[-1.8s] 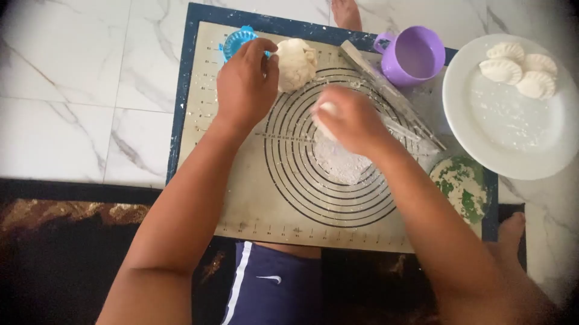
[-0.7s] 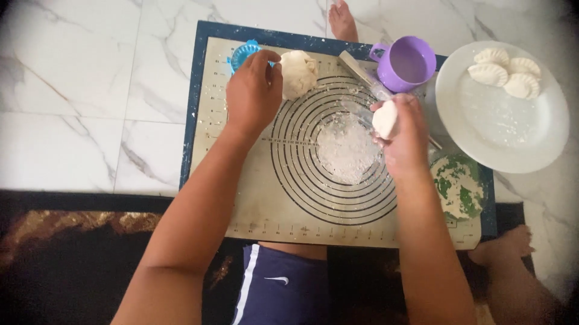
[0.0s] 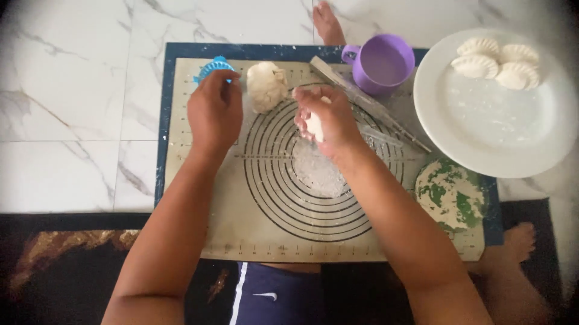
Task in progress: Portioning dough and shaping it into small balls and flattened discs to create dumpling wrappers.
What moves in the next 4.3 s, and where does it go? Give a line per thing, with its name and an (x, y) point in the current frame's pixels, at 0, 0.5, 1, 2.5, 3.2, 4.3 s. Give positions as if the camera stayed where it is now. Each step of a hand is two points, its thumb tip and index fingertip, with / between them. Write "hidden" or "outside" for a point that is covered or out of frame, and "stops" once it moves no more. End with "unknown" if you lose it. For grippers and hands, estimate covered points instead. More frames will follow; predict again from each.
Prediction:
small white dough ball: (317, 121) (311, 108) (312, 122) (322, 126) (325, 121) (328, 124)
right hand: (297, 93)/(312, 110) (311, 97)/(307, 87) (311, 95)/(303, 98) (320, 91)/(319, 114) (322, 90)/(318, 106) (324, 95)/(326, 112)

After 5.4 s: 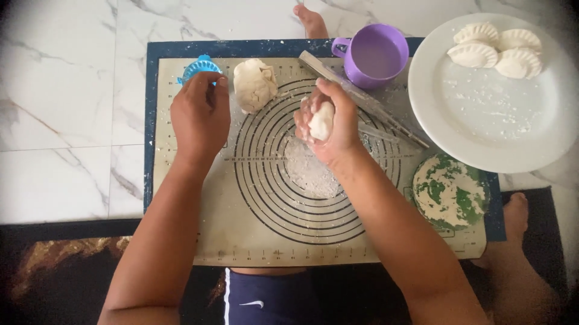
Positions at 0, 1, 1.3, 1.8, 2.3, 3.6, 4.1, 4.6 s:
small white dough ball: (321, 121) (317, 106) (322, 101) (310, 107) (314, 114) (321, 101) (336, 114) (325, 101)
right hand: (323, 79)/(317, 108) (335, 74)/(312, 77) (332, 71)/(314, 76) (322, 71)/(301, 81) (308, 95)/(303, 93) (334, 67)/(315, 73) (349, 67)/(341, 103) (336, 70)/(314, 73)

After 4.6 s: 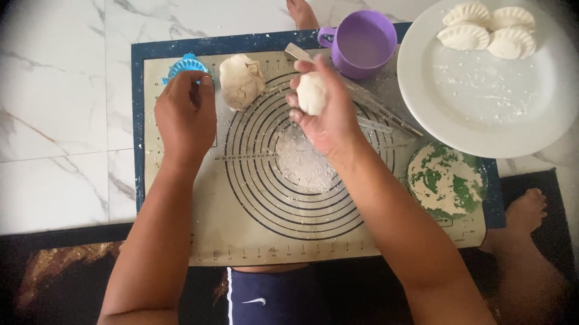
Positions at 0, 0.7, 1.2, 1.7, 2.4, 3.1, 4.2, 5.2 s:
small white dough ball: (312, 93) (297, 121) (321, 117) (308, 105) (291, 112) (322, 85) (245, 115) (252, 133)
left hand: (205, 80)/(206, 82) (202, 80)/(209, 79) (203, 80)/(206, 79) (204, 80)/(208, 79) (205, 84)/(207, 85) (205, 82)/(207, 82) (264, 126)/(252, 87) (273, 127)/(274, 107)
right hand: (321, 61)/(299, 65) (299, 134)/(291, 112) (314, 134)/(313, 110) (296, 119)/(302, 94) (285, 125)/(285, 100) (335, 58)/(302, 65) (329, 68)/(275, 58) (319, 86)/(275, 52)

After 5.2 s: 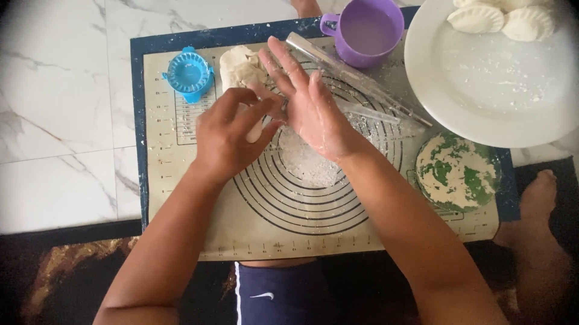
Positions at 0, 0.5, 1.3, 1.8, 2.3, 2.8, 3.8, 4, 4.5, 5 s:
small white dough ball: (251, 126) (241, 127) (226, 128) (190, 97) (187, 92) (189, 111) (167, 90) (174, 96) (170, 79) (171, 89)
left hand: (272, 120)/(273, 99) (270, 116)/(276, 112) (244, 109)/(241, 106) (188, 83)/(183, 76) (166, 74)/(177, 61) (177, 80)/(182, 90) (156, 67)/(146, 64) (152, 65)/(154, 75) (134, 58)/(150, 60) (148, 67)/(158, 63)
right hand: (317, 74)/(272, 41) (337, 69)/(280, 41) (351, 48)/(292, 22) (350, 41)/(281, 48) (342, 46)/(281, 57) (331, 49)/(280, 64) (342, 53)/(290, 60) (338, 51)/(290, 55) (317, 69)/(277, 68) (322, 68)/(283, 63)

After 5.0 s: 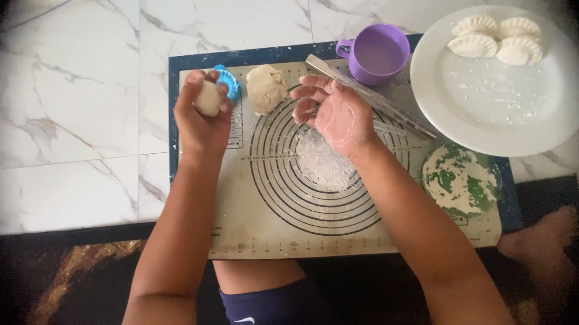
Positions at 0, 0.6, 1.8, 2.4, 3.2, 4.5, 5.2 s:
small white dough ball: (207, 97) (218, 98) (229, 96) (217, 104) (273, 102) (381, 26) (399, 17)
left hand: (191, 77)/(199, 75) (196, 77)/(210, 82) (206, 77)/(228, 73) (206, 73)/(216, 88) (272, 109)/(265, 82) (258, 95)/(265, 90) (261, 96)/(267, 93)
right hand: (339, 82)/(305, 78) (329, 85)/(302, 78) (327, 86)/(305, 80) (328, 83)/(304, 78) (268, 128)/(279, 82) (379, 44)/(393, 16) (403, 34)/outside

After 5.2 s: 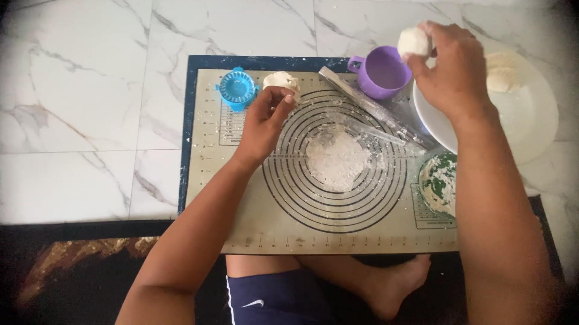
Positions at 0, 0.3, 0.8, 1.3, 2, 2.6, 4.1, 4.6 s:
small white dough ball: (413, 43) (421, 27) (359, 118) (319, 109) (346, 122) (326, 103) (342, 113) (346, 111)
left hand: (290, 100)/(293, 98) (288, 101)/(291, 97) (278, 93)/(282, 91) (266, 91)/(272, 92) stops
right hand: (415, 58)/(419, 26) (438, 30)/(431, 7) (372, 74)/(356, 109) (329, 91)/(314, 89) (354, 84)/(340, 108) (341, 85)/(322, 83) (354, 83)/(340, 98) (359, 86)/(345, 89)

